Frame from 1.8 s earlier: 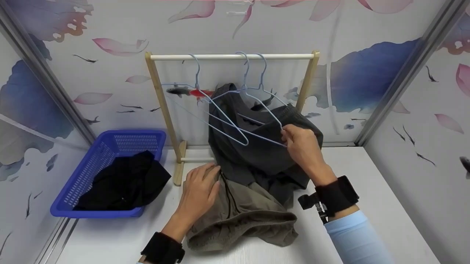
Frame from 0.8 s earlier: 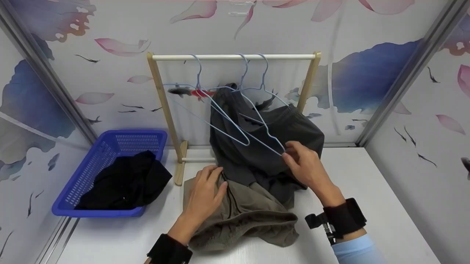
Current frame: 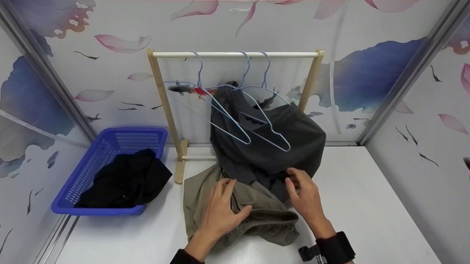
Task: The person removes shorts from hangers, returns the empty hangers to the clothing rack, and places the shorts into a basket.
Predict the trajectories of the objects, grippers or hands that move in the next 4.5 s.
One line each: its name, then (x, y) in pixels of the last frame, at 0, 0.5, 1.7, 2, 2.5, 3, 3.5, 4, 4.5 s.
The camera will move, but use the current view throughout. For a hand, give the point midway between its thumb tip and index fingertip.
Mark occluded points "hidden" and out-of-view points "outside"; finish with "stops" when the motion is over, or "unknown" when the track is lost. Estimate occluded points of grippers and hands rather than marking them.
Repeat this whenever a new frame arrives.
khaki shorts: (239, 210) (239, 210) (237, 207) (237, 207) (236, 206) (233, 206) (225, 208) (222, 205) (219, 200)
left hand: (247, 191) (257, 203) (258, 211) (257, 212) (254, 211) (243, 208) (233, 203) (224, 195) (215, 187)
right hand: (290, 175) (285, 186) (277, 198) (275, 201) (272, 201) (271, 202) (269, 202) stops

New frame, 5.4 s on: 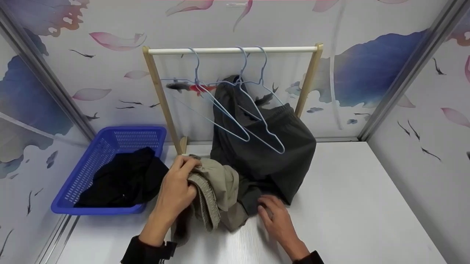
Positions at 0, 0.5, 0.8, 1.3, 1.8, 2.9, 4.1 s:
khaki shorts: (207, 192) (196, 187) (189, 182) (176, 175) (160, 168) (136, 161) (134, 170)
left hand: (198, 173) (183, 165) (174, 162) (158, 156) (142, 152) (110, 149) (143, 162)
right hand: (262, 203) (261, 204) (260, 204) (257, 203) (246, 202) (238, 203) (239, 206)

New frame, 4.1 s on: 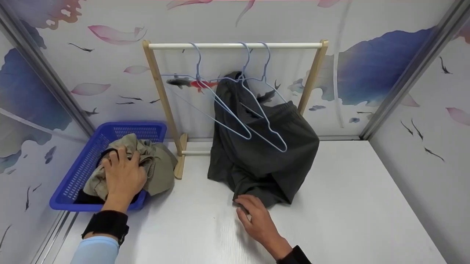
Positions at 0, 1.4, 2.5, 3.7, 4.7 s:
khaki shorts: (134, 166) (116, 168) (111, 175) (116, 175) (116, 175)
left hand: (143, 159) (118, 158) (141, 172) (169, 156) (211, 162)
right hand: (239, 204) (242, 205) (243, 207) (270, 185) (291, 159)

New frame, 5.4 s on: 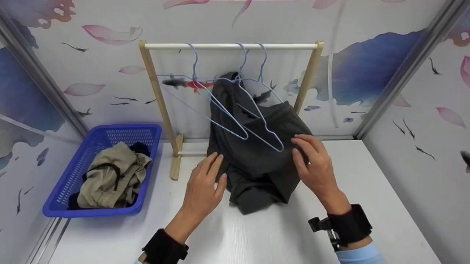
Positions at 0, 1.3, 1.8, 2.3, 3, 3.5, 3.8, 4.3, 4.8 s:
light blue wire hanger: (260, 95) (260, 94) (258, 95) (262, 96) (270, 95) (275, 93) (279, 93) (283, 92) (285, 95)
left hand: (228, 164) (241, 168) (244, 168) (246, 167) unknown
right hand: (297, 146) (299, 127) (297, 129) (306, 128) (315, 128) (320, 130) (321, 133) (324, 136) (325, 139)

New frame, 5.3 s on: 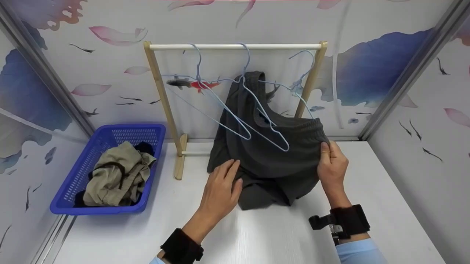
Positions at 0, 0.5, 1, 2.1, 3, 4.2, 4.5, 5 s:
dark gray shorts: (267, 150) (267, 155) (266, 160) (264, 174) (261, 180) (254, 191) (254, 192) (251, 196)
light blue wire hanger: (284, 106) (285, 114) (284, 124) (276, 145) (267, 158) (252, 176) (248, 178) (243, 183)
left hand: (244, 169) (244, 170) (243, 171) (239, 173) (233, 173) (222, 172) (217, 170) (214, 167)
right hand: (325, 146) (324, 153) (323, 161) (316, 180) (307, 192) (299, 200) stops

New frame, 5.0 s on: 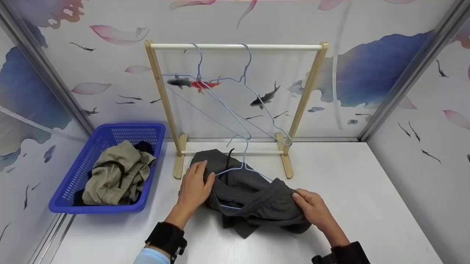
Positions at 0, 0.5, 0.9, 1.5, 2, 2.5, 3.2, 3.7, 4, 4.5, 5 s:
dark gray shorts: (250, 196) (249, 199) (248, 200) (244, 203) (242, 204) (241, 206) (239, 206) (238, 205) stops
light blue wire hanger: (242, 183) (241, 186) (240, 186) (240, 184) (246, 184) (254, 188) (258, 193) (259, 191) (261, 191) (262, 191) (266, 189)
left hand: (214, 166) (213, 172) (211, 174) (211, 175) (212, 169) (216, 169) (220, 172) (216, 171) (213, 170) (206, 168) (201, 165)
right hand: (298, 199) (296, 199) (295, 199) (295, 193) (293, 190) (286, 192) (271, 193) (275, 191) (277, 192) (278, 191) (282, 190)

